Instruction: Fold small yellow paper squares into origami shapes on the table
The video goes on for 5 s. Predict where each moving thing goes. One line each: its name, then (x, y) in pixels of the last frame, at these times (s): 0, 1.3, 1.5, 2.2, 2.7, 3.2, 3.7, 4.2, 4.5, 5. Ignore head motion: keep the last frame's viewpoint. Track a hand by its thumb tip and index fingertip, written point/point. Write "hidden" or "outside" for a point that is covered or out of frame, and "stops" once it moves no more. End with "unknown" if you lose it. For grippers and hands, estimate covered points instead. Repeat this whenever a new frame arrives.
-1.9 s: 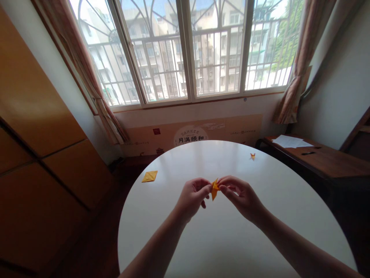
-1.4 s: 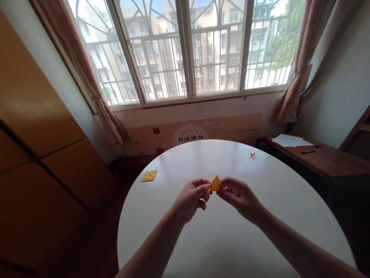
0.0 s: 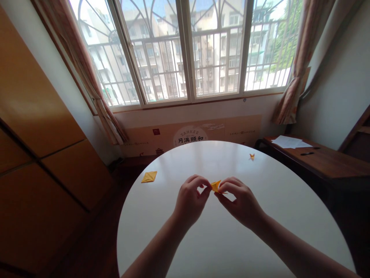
yellow origami paper: (216, 186) (221, 196) (222, 190) (220, 189) (219, 190) (219, 189) (219, 188) (220, 189) (220, 191) (218, 193)
left hand: (208, 188)/(211, 190) (214, 197)/(222, 198) (212, 189)/(212, 194) (219, 193)/(219, 195) (218, 193)/(214, 193) (218, 186)/(217, 191) (219, 188)/(218, 191) (215, 183)/(212, 191) (219, 187)/(214, 193) (215, 189)/(212, 193)
right hand: (218, 192)/(218, 196) (215, 193)/(215, 186) (221, 189)/(220, 181) (222, 190)/(221, 182) (223, 188)/(222, 188) (224, 187)/(223, 188) (224, 188)/(223, 188) (224, 188)/(222, 188) (223, 190)/(220, 191) (223, 190)/(219, 190)

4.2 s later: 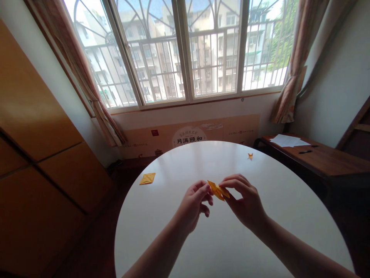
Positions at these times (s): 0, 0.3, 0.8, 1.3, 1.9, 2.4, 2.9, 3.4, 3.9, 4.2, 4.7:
left hand: (213, 184)/(210, 192) (217, 188)/(211, 194) (213, 190)/(210, 195) (207, 190)/(206, 192) (212, 186)/(211, 193) (211, 186)/(214, 195) (208, 184)/(206, 186) (218, 192)/(206, 192) (213, 190)/(209, 195) (209, 191)/(213, 186) (209, 187)/(211, 184)
right hand: (222, 189)/(220, 189) (220, 191)/(217, 192) (220, 191)/(217, 192) (219, 184)/(218, 180) (215, 186)/(213, 192) (217, 183)/(221, 194) (218, 183)/(225, 194) (220, 181)/(227, 192) (222, 177)/(226, 188) (220, 181)/(220, 179) (218, 188)/(215, 186)

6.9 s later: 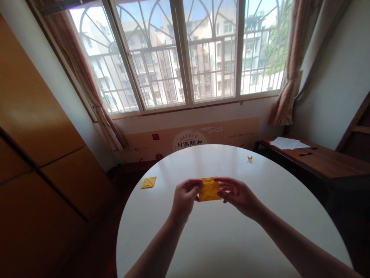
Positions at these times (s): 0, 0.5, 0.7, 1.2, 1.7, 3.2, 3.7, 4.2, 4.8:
yellow origami paper: (210, 189) (212, 183) (211, 183) (213, 183) (213, 185) (146, 179) (148, 181) (149, 182) (149, 179)
left hand: (201, 186)/(204, 183) (210, 192)/(212, 191) (209, 192)/(211, 189) (207, 192)/(208, 188) (207, 189)/(209, 188) (139, 171)/(139, 172) (142, 176)/(140, 176) (142, 176)/(140, 176) (172, 178)/(172, 177)
right hand: (217, 193)/(213, 182) (217, 190)/(216, 188) (217, 192)/(215, 189) (217, 191)/(215, 188) (218, 191)/(217, 189) (215, 190)/(213, 193) (215, 189)/(213, 193) (215, 189)/(213, 193) (216, 187)/(213, 190)

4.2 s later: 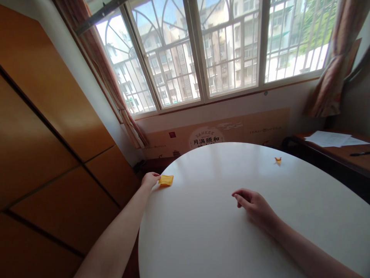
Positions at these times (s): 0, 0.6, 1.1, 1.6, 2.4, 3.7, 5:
small yellow paper crane: (278, 161) (278, 161) (278, 161) (278, 161) hidden (259, 173) (238, 202)
left hand: (160, 174)/(158, 174) (188, 178)/(188, 176) (221, 180)/(220, 174) (219, 179)/(219, 175) (219, 178)/(219, 174) (214, 179)/(217, 184) (232, 196)/(237, 198)
right hand: (235, 195)/(232, 198) (235, 192)/(231, 194) (249, 185)/(245, 176) (287, 159)/(290, 159) unknown

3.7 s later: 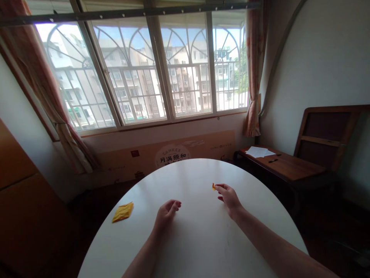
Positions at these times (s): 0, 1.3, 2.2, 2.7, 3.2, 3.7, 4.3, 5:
small yellow paper crane: (214, 187) (196, 215) (197, 217) (197, 215) (194, 207) stops
left hand: (179, 200)/(182, 205) (194, 213)/(198, 214) (193, 215)/(196, 217) (195, 214)/(197, 217) (192, 208)/(194, 213) (192, 210)/(195, 212) (193, 214)/(194, 209) (191, 213)/(195, 214)
right hand: (215, 185)/(215, 187) (196, 214)/(200, 216) (197, 213)/(198, 215) (196, 212)/(197, 214) (199, 203)/(196, 204) (197, 208)/(194, 204) (197, 207)/(199, 199) (196, 213)/(196, 203)

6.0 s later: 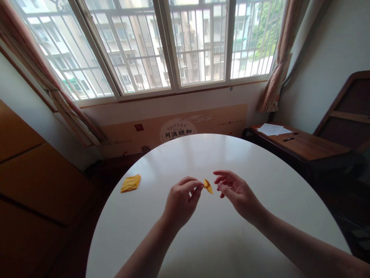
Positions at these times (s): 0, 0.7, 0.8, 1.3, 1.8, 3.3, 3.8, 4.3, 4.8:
small yellow paper crane: (208, 186) (209, 190) (209, 190) (210, 189) (211, 187) (209, 194) (206, 192) (205, 191) (208, 195)
left hand: (200, 186)/(205, 189) (202, 191)/(206, 194) (202, 192)/(206, 194) (199, 190)/(203, 192) (204, 194)/(208, 196) (209, 190)/(208, 192) (207, 189)/(205, 191) (206, 186)/(203, 191) (211, 191)/(210, 195)
right hand: (218, 184)/(213, 175) (211, 191)/(210, 191) (211, 191)/(210, 192) (213, 190)/(214, 190) (215, 187)/(216, 187) (214, 193)/(213, 195) (214, 191)/(213, 194) (215, 188)/(207, 187) (213, 190)/(213, 196)

